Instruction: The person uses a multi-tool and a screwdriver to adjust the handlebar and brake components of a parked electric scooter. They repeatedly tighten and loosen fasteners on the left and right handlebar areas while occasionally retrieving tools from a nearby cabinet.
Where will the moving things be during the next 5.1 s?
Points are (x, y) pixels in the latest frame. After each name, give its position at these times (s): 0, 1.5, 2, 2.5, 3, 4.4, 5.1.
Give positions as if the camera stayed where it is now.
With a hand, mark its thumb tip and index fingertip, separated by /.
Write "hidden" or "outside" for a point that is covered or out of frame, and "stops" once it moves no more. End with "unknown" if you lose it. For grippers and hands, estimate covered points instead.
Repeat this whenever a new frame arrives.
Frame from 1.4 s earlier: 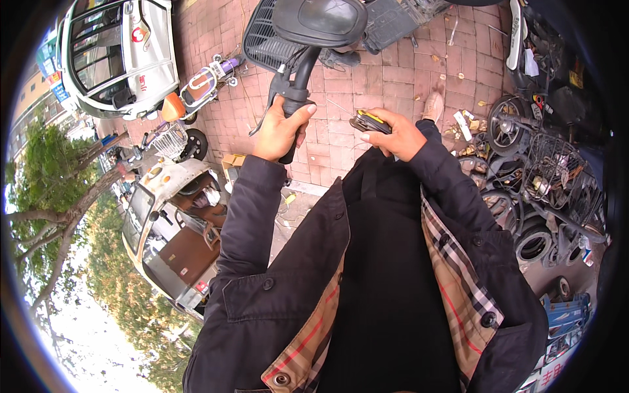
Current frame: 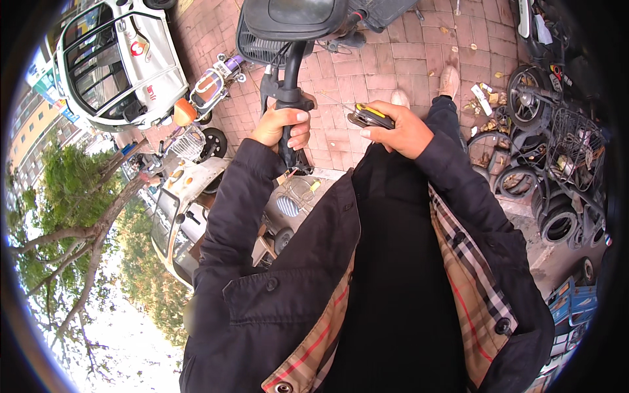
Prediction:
left hand: (303, 114)/(313, 105) (318, 118)/(309, 116) (317, 117)/(307, 119) (319, 117)/(308, 117) (321, 117)/(312, 120) (307, 118)/(301, 91) (308, 117)/(302, 93)
right hand: (365, 133)/(358, 116) (365, 139)/(360, 122) (355, 141)/(350, 124) (361, 124)/(360, 129) (362, 125)/(365, 104) (365, 97)/(348, 116) (363, 118)/(352, 101)

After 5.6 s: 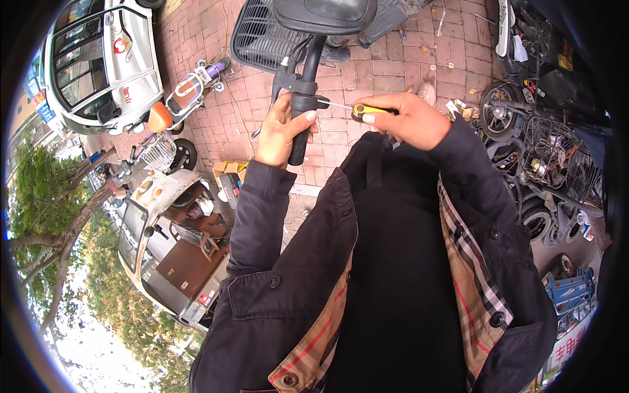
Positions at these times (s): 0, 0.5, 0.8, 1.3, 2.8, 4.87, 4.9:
yellow and black folding hex key set: (374, 111) (376, 111) (378, 106) (380, 112) (382, 118) outside outside
black electric scooter handlebar with display: (325, 12) (327, 5) (326, 4) (326, 4) (326, 4) (308, 7) (308, 6)
left hand: (314, 114)/(310, 95) (317, 111)/(314, 94) (315, 134)/(306, 117) (374, 102)/(384, 96) (370, 117)/(370, 91) (333, 113)/(330, 112) (331, 113)/(332, 113)
right hand: (370, 123)/(355, 103) (382, 121)/(374, 95) (382, 117)/(373, 93) (385, 125)/(375, 92) (393, 125)/(391, 106) (299, 6)/outside (300, 6)/outside

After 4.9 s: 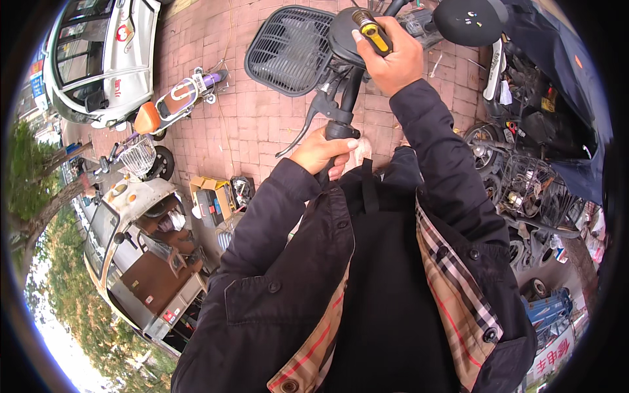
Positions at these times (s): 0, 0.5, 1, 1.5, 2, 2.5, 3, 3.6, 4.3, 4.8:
yellow and black folding hex key set: (372, 31) (393, 32) (409, 25) (417, 28) (418, 23) (426, 65) (463, 101) (435, 49) (412, 34) (415, 42)
black electric scooter handlebar with display: (358, 37) (363, 38) (380, 37) (384, 37) (384, 38) (372, 39) (381, 42) (343, 54) (385, 47) (385, 47)
left hand: (354, 141)/(351, 141) (332, 123)/(353, 126) (348, 88)/(365, 95) (349, 66)/(369, 74) (369, 63)/(378, 72) (253, 98)/(274, 90) (355, 15)/(347, 7) outside outside outside
right hand: (355, 36)/(366, 24) (367, 31)/(377, 25) (381, 28)/(390, 25) (390, 29)/(397, 26) (391, 27)/(398, 25) (400, 69)/(402, 58) (463, 95)/(453, 72) (435, 53)/(425, 37) (415, 38)/(405, 22) (421, 29)/(397, 21)

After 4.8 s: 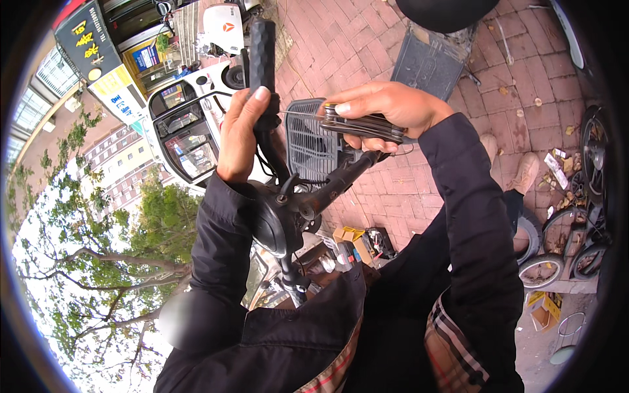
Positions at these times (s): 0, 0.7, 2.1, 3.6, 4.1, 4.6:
yellow and black folding hex key set: (362, 125) (325, 117) (338, 122) (338, 116) (355, 107) (367, 96)
black electric scooter handlebar with display: (271, 220) (270, 218) (271, 219) (273, 220) (294, 207) (299, 194)
left hand: (255, 90)/(272, 97) (267, 94)/(269, 97) (244, 97)/(262, 97) (268, 97)/(271, 98) (296, 83)/(297, 91) (311, 72)/(310, 78)
right hand: (341, 109)/(322, 112) (299, 113)/(306, 134) (323, 129)/(306, 125) (325, 131)/(329, 114) (337, 129)/(357, 130) (359, 107)/(371, 97)

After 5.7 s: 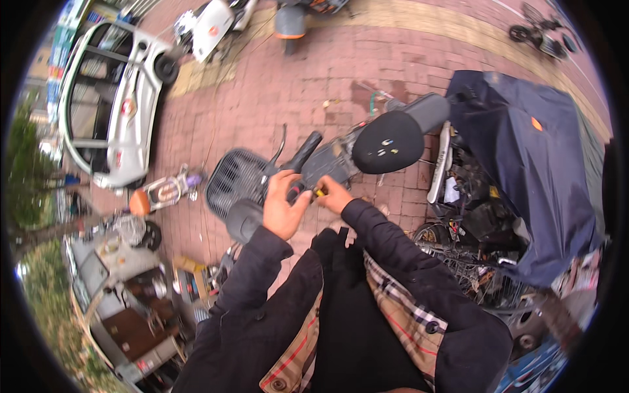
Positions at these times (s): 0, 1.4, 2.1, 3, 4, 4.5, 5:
yellow and black folding hex key set: (319, 192) (335, 195) (340, 203) (336, 184) (342, 198) (323, 254) (225, 303)
left hand: (306, 197)/(297, 180) (313, 176)/(323, 178) (330, 190)/(325, 186) (341, 186)/(333, 182) (340, 203)/(342, 191) (324, 259)/(323, 249) (227, 291)/(228, 293)
right hand: (314, 201)/(319, 189) (335, 212)/(332, 193) (344, 214)/(337, 209) (345, 212)/(343, 194) (313, 155)/(318, 153) (305, 147)/(307, 153) (274, 168)/(272, 155)

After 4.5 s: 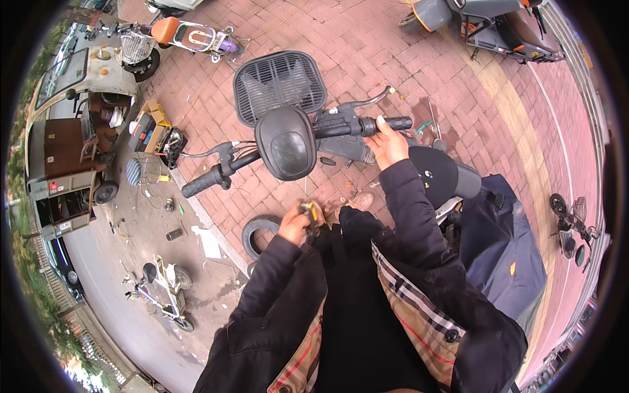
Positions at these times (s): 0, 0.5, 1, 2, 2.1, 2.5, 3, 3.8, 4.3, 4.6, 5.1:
yellow and black folding hex key set: (310, 212) (182, 189) (209, 166) (215, 163) (214, 161) (208, 166) (204, 171) (205, 169) (184, 215) (200, 232) (171, 246)
left hand: (307, 218)/(313, 208) (194, 179)/(193, 181) (218, 165)/(211, 168) (225, 160)/(214, 169) (227, 158)/(215, 169) (226, 161)/(212, 171) (220, 162)/(211, 172) (220, 162)/(210, 171) (179, 199)/(189, 202) (189, 227)/(200, 215) (164, 248)/(170, 239)
right hand: (381, 117)/(374, 122) (347, 109)/(353, 96) (339, 93)/(353, 98) (343, 92)/(357, 101) (344, 92)/(357, 102) (347, 105)/(350, 93) (379, 124)/(371, 99) (378, 123)/(375, 101) (289, 188)/(290, 186) (202, 247)/(203, 217) (171, 261)/(170, 246)

